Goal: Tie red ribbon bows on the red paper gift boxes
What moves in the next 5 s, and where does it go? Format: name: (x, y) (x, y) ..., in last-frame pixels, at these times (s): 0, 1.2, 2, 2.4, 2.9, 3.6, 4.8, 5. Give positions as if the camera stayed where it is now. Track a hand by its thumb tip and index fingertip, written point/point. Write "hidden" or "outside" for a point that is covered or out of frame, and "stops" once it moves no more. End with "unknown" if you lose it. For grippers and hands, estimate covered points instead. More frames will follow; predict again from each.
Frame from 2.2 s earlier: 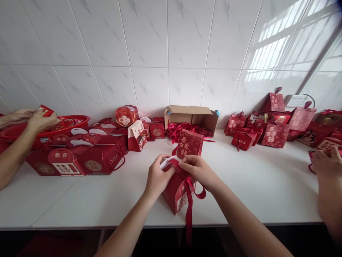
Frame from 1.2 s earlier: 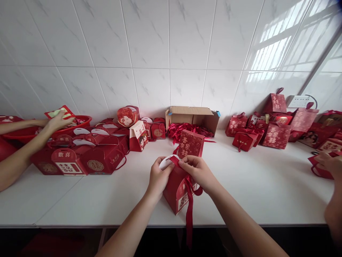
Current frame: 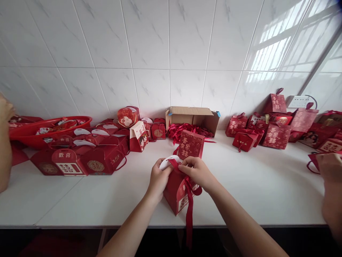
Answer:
red gift box with rounded flaps: (178, 191) (180, 191) (181, 191) (183, 191) (183, 191) (183, 191) (180, 198) (185, 193)
red satin ribbon: (190, 188) (198, 183) (193, 176) (183, 173) (183, 173) (183, 171) (192, 150) (191, 151)
left hand: (176, 163)/(172, 160) (169, 163)/(173, 169) (169, 169)/(170, 178) (154, 182)/(152, 190) (154, 175)/(157, 164) (141, 155)/(141, 158) (194, 142)/(198, 139) (185, 135)/(190, 132)
right hand: (180, 168)/(184, 172) (175, 164)/(176, 169) (200, 184)/(200, 188) (215, 187)/(213, 188) (209, 179)/(209, 163) (223, 158)/(222, 160) (196, 135)/(196, 138) (193, 136)/(195, 136)

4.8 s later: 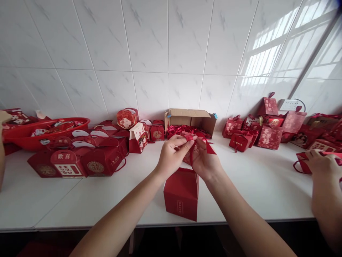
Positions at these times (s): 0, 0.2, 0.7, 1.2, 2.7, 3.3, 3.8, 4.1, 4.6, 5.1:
red gift box with rounded flaps: (181, 194) (186, 189) (184, 193) (189, 192) (189, 191) (189, 190) (189, 188) stops
red satin ribbon: (192, 148) (191, 150) (188, 156) (200, 154) (202, 143) (203, 143) (203, 142) (204, 143) (201, 143) (203, 146)
left hand: (194, 141)/(197, 138) (186, 135)/(190, 132) (178, 133)/(181, 129) (184, 129)/(190, 128) (178, 112)/(184, 110) (177, 112)/(184, 116) (174, 109)/(180, 115) (171, 113)/(177, 113) (171, 111)/(176, 115) (182, 120)/(180, 106)
right hand: (195, 135)/(196, 138) (193, 136)/(194, 136) (197, 135)/(198, 137) (203, 129)/(204, 131) (207, 116)/(208, 123) (210, 116)/(209, 122) (210, 116)/(209, 121) (207, 119)/(207, 125) (208, 116)/(206, 123) (204, 118)/(203, 122)

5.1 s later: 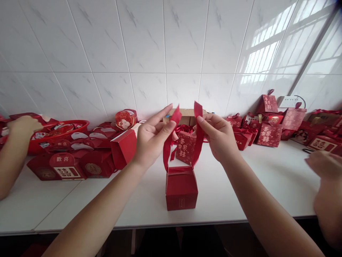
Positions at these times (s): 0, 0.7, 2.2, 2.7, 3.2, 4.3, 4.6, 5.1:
red satin ribbon: (198, 146) (194, 158) (181, 175) (182, 176) (180, 177) (189, 168) (186, 169) (184, 168)
left hand: (176, 120)/(174, 106) (185, 139)/(177, 116) (138, 182)/(142, 175) (175, 177)/(167, 175) (171, 179)/(154, 184) (181, 163)/(178, 151) (180, 168)/(179, 152) (174, 170)/(170, 180)
right hand: (199, 118)/(198, 122) (189, 135)/(182, 136) (224, 177)/(224, 179) (188, 174)/(194, 180) (196, 175)/(201, 183) (196, 170)/(194, 176) (186, 171)/(182, 170) (184, 169)/(183, 176)

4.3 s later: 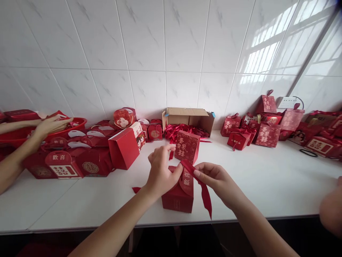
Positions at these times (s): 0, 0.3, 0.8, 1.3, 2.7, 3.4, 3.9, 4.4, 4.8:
red satin ribbon: (188, 168) (185, 169) (183, 168) (176, 168) (178, 169) (180, 169) (180, 179) (177, 177) (176, 177)
left hand: (180, 163)/(176, 150) (178, 168)/(177, 152) (173, 170)/(168, 179) (183, 156)/(178, 170) (176, 169)/(174, 171) (175, 171)/(175, 171) (173, 172)/(175, 175) (170, 172)/(173, 174) (165, 168)/(169, 172)
right hand: (195, 170)/(193, 175) (185, 171)/(181, 170) (183, 169)/(182, 176) (177, 174)/(174, 176) (179, 171)/(177, 174) (182, 170)/(177, 176) (190, 184)/(187, 177) (182, 172)/(176, 164) (184, 184)/(170, 182)

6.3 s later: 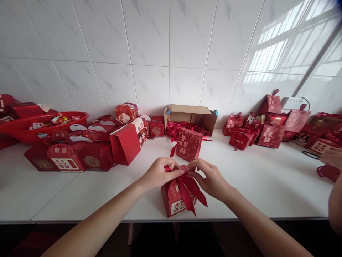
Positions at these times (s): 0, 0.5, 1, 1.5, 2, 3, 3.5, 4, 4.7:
red gift box with rounded flaps: (178, 194) (181, 193) (182, 194) (182, 193) (181, 194) (182, 195) (244, 169) (274, 148) (274, 148)
red satin ribbon: (184, 178) (186, 178) (186, 175) (186, 175) (184, 174) (180, 180) (251, 160) (278, 139) (278, 139)
red floral gift box: hidden (106, 162) (106, 162) (106, 162) (106, 162) (106, 162) (106, 162) (133, 144) (154, 131)
right hand: (191, 172)/(187, 171) (193, 170)/(193, 169) (195, 167)/(200, 167) (197, 168)/(203, 171) (198, 168)/(204, 173) (203, 220)/(195, 161) (241, 184)/(267, 162) (193, 163)/(206, 146) (189, 160)/(195, 151)

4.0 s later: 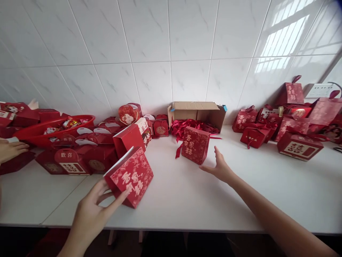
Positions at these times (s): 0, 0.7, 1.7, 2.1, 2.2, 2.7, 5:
red floral gift box: (196, 146) (194, 144) (208, 135) (209, 136) (207, 138) (185, 138) (179, 129)
red floral gift box: (135, 147) (157, 131) stops
plain red gift box: (128, 141) (128, 141) (174, 135) (175, 131) (174, 135) (159, 131) (161, 131)
right hand: (201, 165)/(215, 145) (196, 161)/(202, 151) (204, 150)/(210, 149) (205, 151)/(211, 149) (205, 150)/(210, 149) (184, 153)/(190, 148) (248, 93)/(242, 96)

